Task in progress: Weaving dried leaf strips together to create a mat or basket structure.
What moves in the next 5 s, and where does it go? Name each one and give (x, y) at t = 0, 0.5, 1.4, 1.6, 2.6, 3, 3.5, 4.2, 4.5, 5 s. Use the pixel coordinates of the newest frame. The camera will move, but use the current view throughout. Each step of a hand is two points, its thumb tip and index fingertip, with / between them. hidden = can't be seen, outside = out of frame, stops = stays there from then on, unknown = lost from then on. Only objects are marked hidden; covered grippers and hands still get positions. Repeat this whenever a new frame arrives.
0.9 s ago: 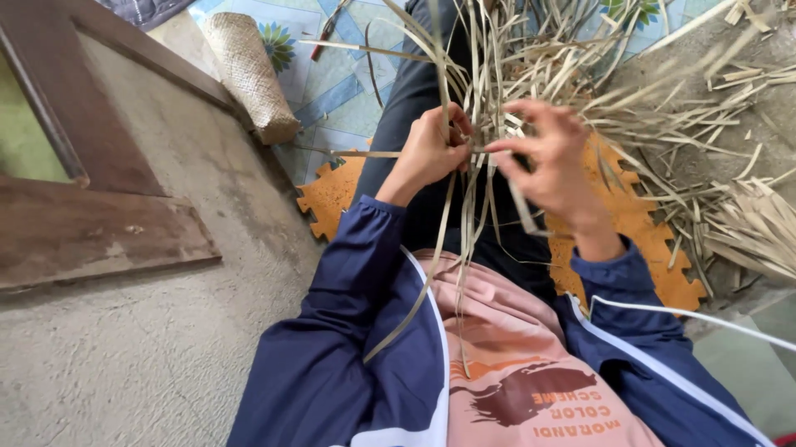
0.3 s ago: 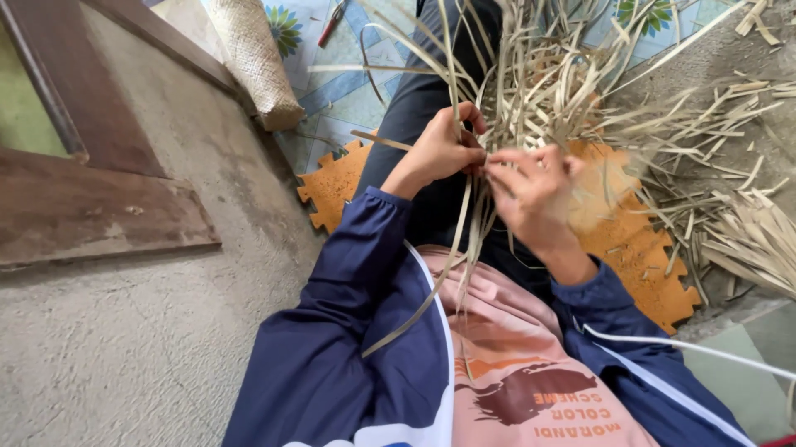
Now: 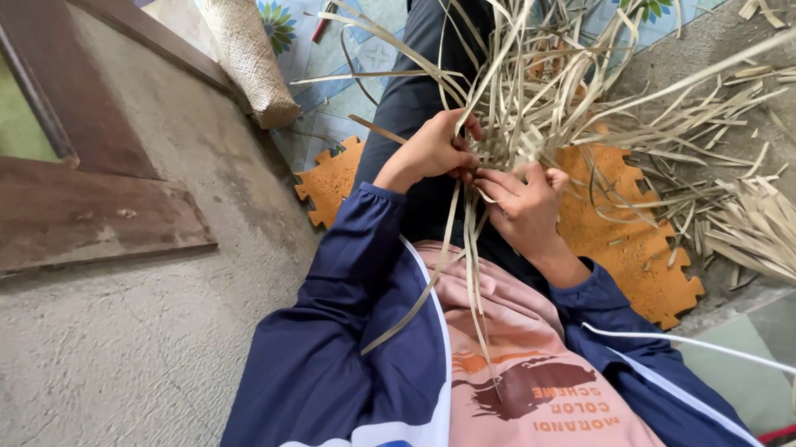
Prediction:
left hand: (471, 162)/(476, 142) (477, 166)/(484, 138) (488, 176)/(488, 154) (492, 167)/(492, 160) (499, 168)/(491, 167) (500, 170)/(494, 163) (497, 169)/(494, 162) (506, 173)/(491, 169) (505, 177)/(493, 173) (502, 164)/(496, 166)
right hand: (484, 191)/(476, 183) (483, 180)/(490, 168) (500, 165)/(501, 151) (502, 160)/(519, 120) (503, 171)/(503, 171) (497, 150)/(503, 153) (503, 151)/(516, 149) (505, 186)/(506, 169) (511, 162)/(509, 161) (502, 179)/(512, 172)

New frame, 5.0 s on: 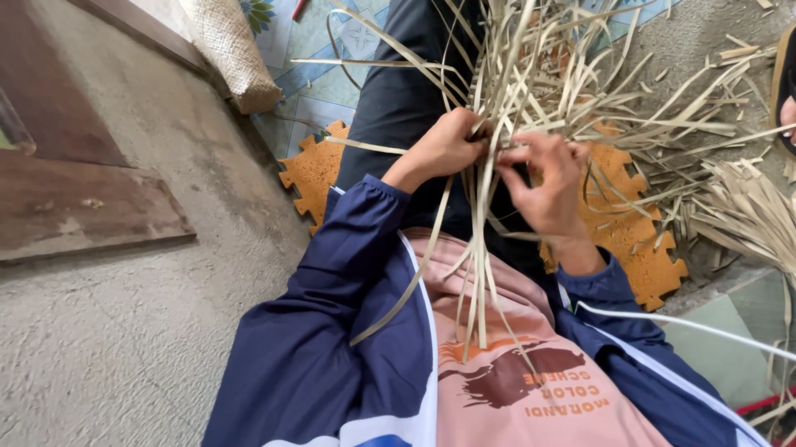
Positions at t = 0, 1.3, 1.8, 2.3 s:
left hand: (493, 148)/(487, 150) (493, 159)/(493, 153) (489, 173)/(493, 166) (487, 177)/(492, 165)
right hand: (493, 163)/(503, 156) (513, 160)/(519, 156) (499, 211)/(497, 189) (492, 174)/(500, 159)

